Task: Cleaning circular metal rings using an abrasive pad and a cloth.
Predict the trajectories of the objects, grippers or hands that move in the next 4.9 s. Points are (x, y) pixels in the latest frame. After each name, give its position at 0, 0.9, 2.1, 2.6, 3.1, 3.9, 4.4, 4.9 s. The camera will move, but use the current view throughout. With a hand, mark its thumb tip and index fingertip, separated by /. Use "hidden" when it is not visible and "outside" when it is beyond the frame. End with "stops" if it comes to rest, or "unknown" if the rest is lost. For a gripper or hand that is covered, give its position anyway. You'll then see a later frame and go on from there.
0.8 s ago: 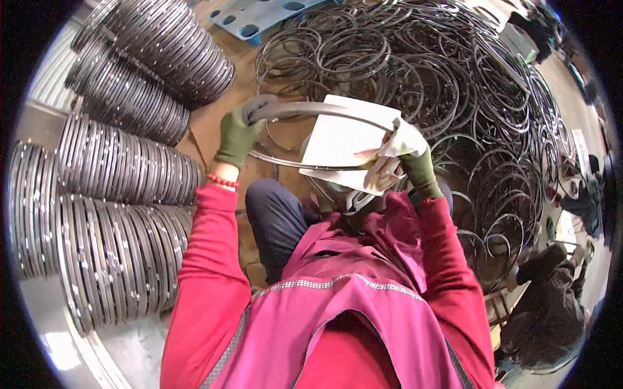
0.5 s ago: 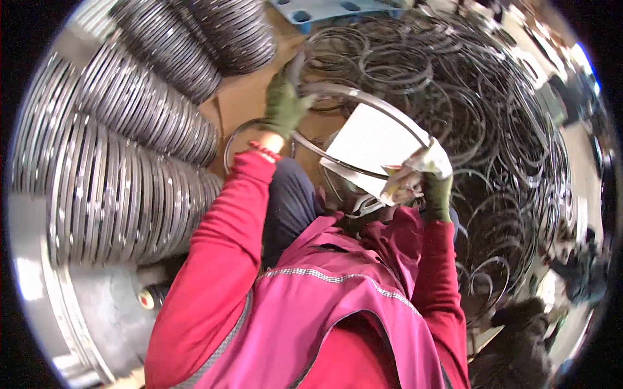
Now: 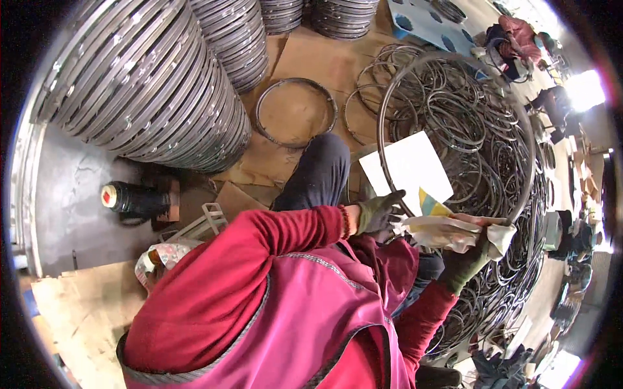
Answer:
circular metal ring: (456, 141) (367, 52) (290, 112) (290, 117) (299, 109) stops
multicolored cloth: (453, 230) (396, 129) (333, 180) (331, 175) (327, 165) (448, 279) (334, 311) (366, 287)
left hand: (403, 192)/(404, 205) (304, 96)/(315, 101) (256, 130)/(262, 132) (257, 136)/(264, 135) (288, 156)/(289, 148) (298, 87)/(303, 85) (435, 267)/(446, 269) (428, 280)/(435, 283)
right hand: (480, 232)/(485, 222) (419, 150)/(430, 128) (320, 200)/(320, 188) (320, 195)/(316, 179) (310, 194)/(306, 166) (452, 304)/(453, 298) (336, 310)/(340, 311) (380, 289)/(378, 292)

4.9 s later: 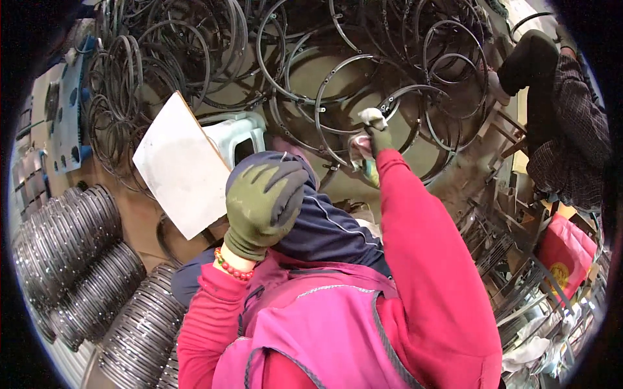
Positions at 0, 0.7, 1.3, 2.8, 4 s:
multicolored cloth: (364, 146) (375, 157) (120, 282) (112, 303) (100, 317)
circular metal ring: (417, 134) (408, 146) (285, 32) (151, 271) (130, 288)
left hand: (296, 190)/(302, 174) (299, 186)/(301, 172) (253, 223)/(208, 187) (122, 312)/(133, 293) (81, 308)/(81, 279)
right hand: (369, 127)/(375, 124) (380, 148)/(382, 142) (60, 284)/(27, 217) unknown

